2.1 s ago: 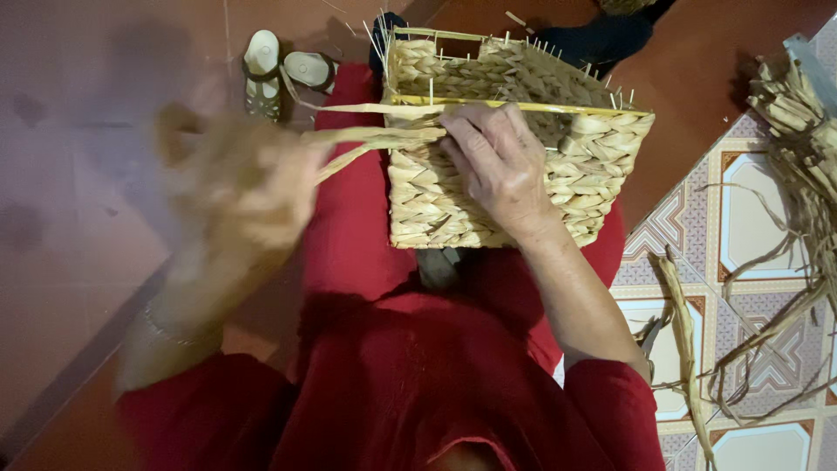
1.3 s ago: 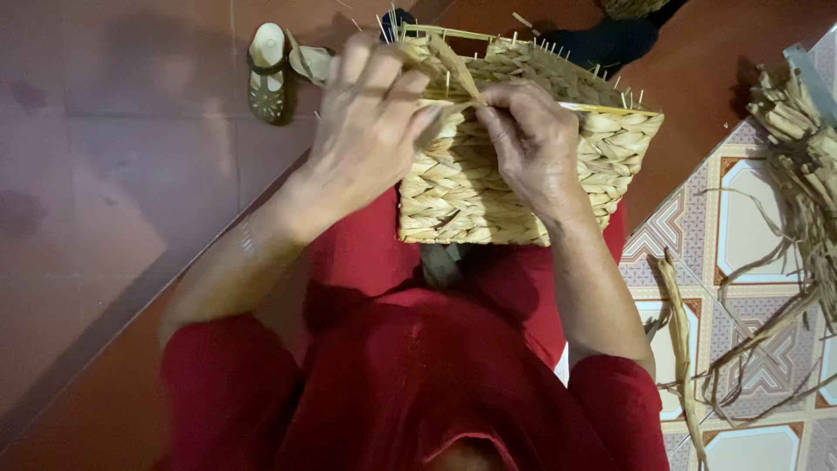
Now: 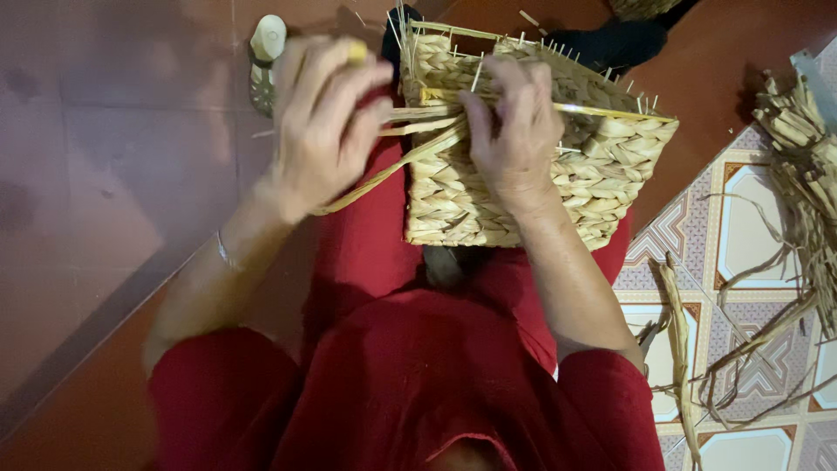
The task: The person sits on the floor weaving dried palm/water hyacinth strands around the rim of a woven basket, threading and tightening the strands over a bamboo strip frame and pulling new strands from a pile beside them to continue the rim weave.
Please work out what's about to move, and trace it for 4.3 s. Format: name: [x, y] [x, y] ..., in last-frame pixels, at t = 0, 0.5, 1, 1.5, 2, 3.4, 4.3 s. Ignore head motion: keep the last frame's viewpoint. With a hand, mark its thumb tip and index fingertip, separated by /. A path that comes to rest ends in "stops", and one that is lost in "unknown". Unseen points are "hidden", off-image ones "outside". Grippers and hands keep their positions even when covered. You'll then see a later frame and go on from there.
long dried water hyacinth strand: [386, 173] [425, 136] [333, 93] [469, 48] [476, 40] [446, 87] [418, 78]
left hand: [402, 113]/[391, 90] [400, 141]/[391, 128] [187, 45]/[171, 44] [445, 142]/[449, 121] [414, 142]/[429, 119] [434, 51]/[427, 40] [413, 66]/[423, 63]
right hand: [467, 85]/[486, 72] [458, 131]/[450, 110] [476, 126]/[458, 109] [461, 136]/[462, 113] [457, 136]/[449, 97] [485, 143]/[501, 145] [546, 114]/[546, 97]

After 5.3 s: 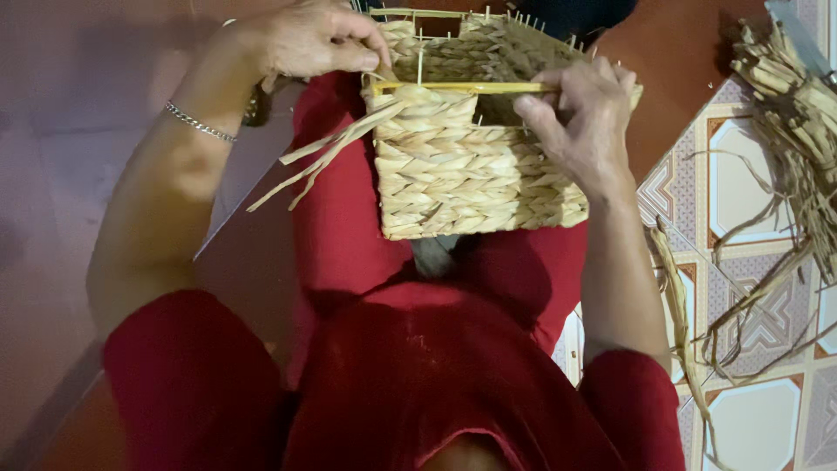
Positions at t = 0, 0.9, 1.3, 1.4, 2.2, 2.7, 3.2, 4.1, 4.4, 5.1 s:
woven rectangular basket: [490, 135] [535, 174] [524, 183] [526, 181] [535, 187] [541, 184] [574, 194] [562, 194] [589, 204] [592, 203]
long dried water hyacinth strand: [383, 71] [685, 180] [679, 219] [672, 246] [598, 206] [554, 119] [552, 126] [573, 112] [518, 103] [594, 111]
left hand: [376, 61]/[388, 65] [679, 147]/[683, 150] [681, 169]/[671, 167] [628, 189]/[620, 185] [565, 214]/[577, 204] [608, 195]/[617, 191] [588, 188]/[586, 194] [688, 219]/[704, 217] [593, 221]/[584, 213] [700, 227]/[665, 224]
right hand: [526, 89]/[540, 87] [712, 143]/[702, 188] [681, 178]/[674, 203] [678, 180]/[669, 207] [673, 165]/[659, 183] [675, 163]/[666, 190] [692, 289]/[710, 247] [656, 267]/[665, 255] [682, 261]/[696, 263] [650, 298]/[700, 294]

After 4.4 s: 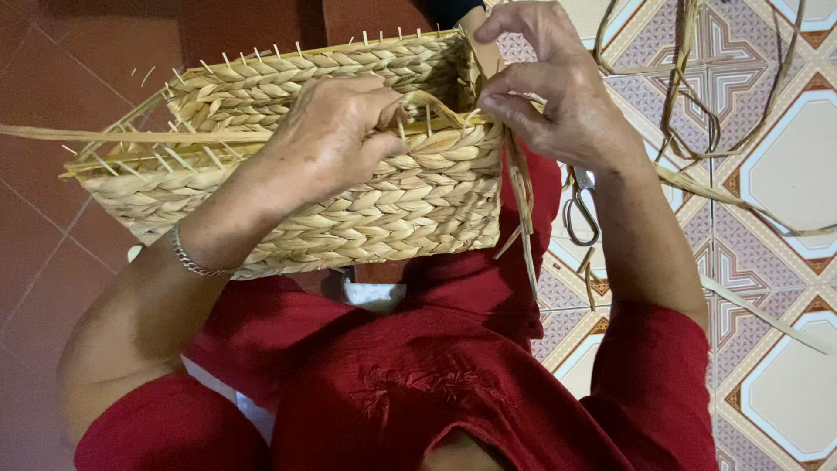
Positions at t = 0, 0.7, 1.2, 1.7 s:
woven rectangular basket: [311, 164] [307, 163] [295, 152] [298, 159]
long dried water hyacinth strand: [222, 136] [190, 119] [381, 146] [453, 214]
left hand: [401, 142]/[384, 145] [412, 86]/[393, 111] [535, 182]/[539, 173] [396, 340]/[393, 333]
right hand: [476, 107]/[486, 98] [489, 160]/[502, 125] [466, 130]/[492, 84] [473, 121]/[499, 66]

